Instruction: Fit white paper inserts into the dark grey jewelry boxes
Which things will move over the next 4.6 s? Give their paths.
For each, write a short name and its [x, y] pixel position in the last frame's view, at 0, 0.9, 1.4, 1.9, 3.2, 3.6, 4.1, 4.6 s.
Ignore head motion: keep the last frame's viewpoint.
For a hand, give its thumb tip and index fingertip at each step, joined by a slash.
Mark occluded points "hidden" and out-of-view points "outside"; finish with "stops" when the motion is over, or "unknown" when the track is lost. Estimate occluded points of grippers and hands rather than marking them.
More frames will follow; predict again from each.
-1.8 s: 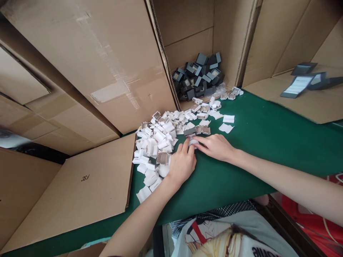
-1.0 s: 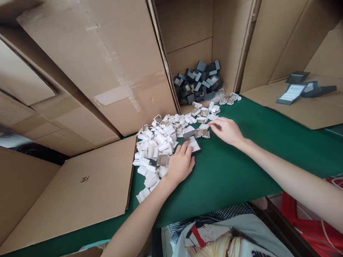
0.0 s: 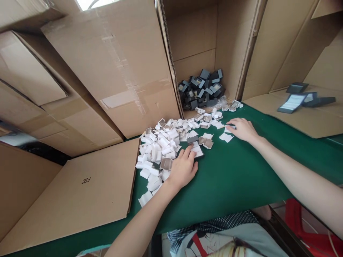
dark grey hinged jewelry box: [195, 145] [195, 145] [195, 147] [194, 146] [194, 147] [195, 147] [192, 150] [193, 152]
white paper insert: hidden hidden hidden hidden [202, 132] [199, 135] [196, 135] [192, 145]
left hand: [196, 163]/[195, 157] [195, 162]/[196, 157] [195, 163]/[195, 157] [195, 163]/[195, 157] [187, 153]/[192, 148] [192, 156]/[194, 143] [190, 151]/[190, 145] [191, 153]/[188, 148]
right hand: [227, 126]/[227, 124] [228, 129]/[229, 128] [238, 117]/[235, 116] [195, 119]/[191, 118] [202, 134]/[201, 132] [200, 135]/[199, 130] [198, 138]/[198, 128] [195, 144]/[196, 143]

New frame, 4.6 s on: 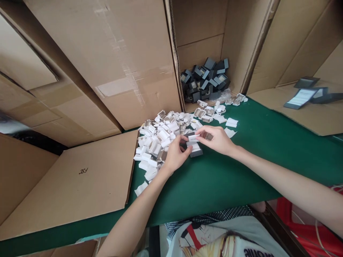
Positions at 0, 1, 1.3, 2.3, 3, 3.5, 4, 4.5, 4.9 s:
dark grey hinged jewelry box: [193, 146] [195, 148] [196, 148] [195, 155] [198, 145] [196, 154] [185, 141] [191, 141] [193, 143]
white paper insert: [193, 138] [192, 140] [192, 143] [191, 146] [193, 147] [194, 148] [184, 139] hidden hidden
left hand: [191, 146]/[188, 142] [193, 147]/[185, 139] [192, 145]/[188, 138] [191, 149]/[190, 141] [194, 145]/[190, 137] [192, 145]/[190, 147] [181, 139]/[179, 138] [188, 147]/[186, 138] [191, 149]/[187, 141]
right hand: [196, 138]/[197, 137] [194, 139]/[195, 137] [194, 141]/[193, 136] [194, 149]/[189, 141] [196, 141]/[194, 133] [193, 143]/[193, 140] [194, 141]/[194, 141] stops

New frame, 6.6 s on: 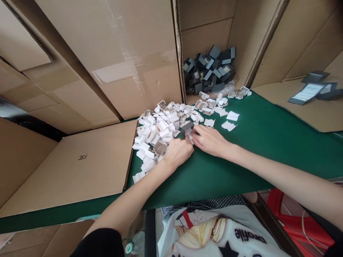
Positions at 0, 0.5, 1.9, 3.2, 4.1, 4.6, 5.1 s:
left hand: [189, 145]/[186, 139] [190, 146]/[192, 140] [189, 144]/[184, 141] [195, 146]/[190, 138] [196, 144]/[189, 129] [193, 145]/[179, 126] [196, 155]/[188, 128]
right hand: [193, 139]/[193, 138] [198, 135]/[191, 133] [197, 138]/[195, 136] [194, 144]/[192, 135] [196, 142]/[191, 130] [194, 142]/[194, 120] [196, 135]/[194, 125]

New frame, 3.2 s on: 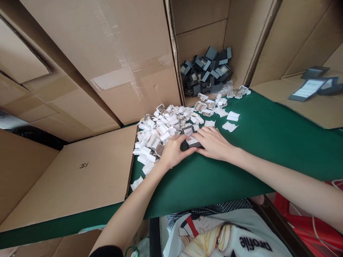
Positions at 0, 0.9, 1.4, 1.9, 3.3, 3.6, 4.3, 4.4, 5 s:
dark grey hinged jewelry box: [190, 139] [194, 139] [184, 136] [187, 143] hidden hidden [306, 95] stops
left hand: [196, 149]/[191, 140] [197, 147]/[189, 131] [195, 148]/[180, 129] [198, 158]/[188, 131] [201, 165]/[207, 157] [200, 164]/[205, 155] [194, 158]/[199, 154] stops
right hand: [195, 147]/[193, 137] [197, 145]/[192, 133] [195, 145]/[194, 122] [197, 137]/[195, 127] unknown

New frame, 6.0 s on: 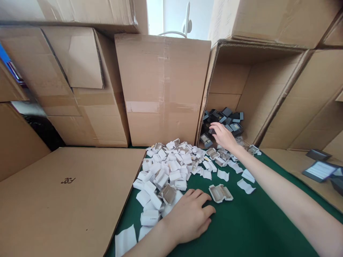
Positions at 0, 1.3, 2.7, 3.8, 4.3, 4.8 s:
dark grey hinged jewelry box: [213, 131] [208, 189] [218, 206] [206, 191] stops
white paper insert with brown underside: [226, 193] hidden [228, 175] [223, 183] [213, 190] [205, 190]
left hand: [212, 221]/[214, 215] [207, 199]/[204, 181] [219, 217]/[221, 202] [205, 197]/[205, 189] [214, 203]/[204, 190] [215, 205]/[200, 188]
right hand: [214, 136]/[209, 130] [220, 188]/[216, 183] [232, 177]/[223, 172] [233, 194]/[232, 199] [224, 202]/[223, 212] [219, 196]/[211, 198]

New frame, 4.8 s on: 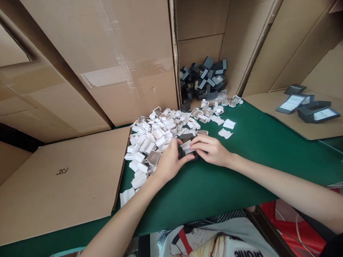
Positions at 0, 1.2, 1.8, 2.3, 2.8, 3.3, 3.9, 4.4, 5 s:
left hand: [194, 156]/[182, 147] [194, 158]/[189, 148] [194, 158]/[189, 148] [194, 158]/[189, 148] [194, 158]/[189, 147] [192, 158]/[187, 147] [191, 157]/[187, 145] [190, 156]/[186, 141] [193, 153]/[191, 144]
right hand: [197, 148]/[190, 152] [196, 149]/[194, 152] [194, 153]/[189, 154] [193, 153]/[192, 155] [194, 152]/[193, 155] [196, 147]/[196, 151] [198, 146]/[194, 150] [199, 147]/[189, 140] [192, 145]/[188, 141]

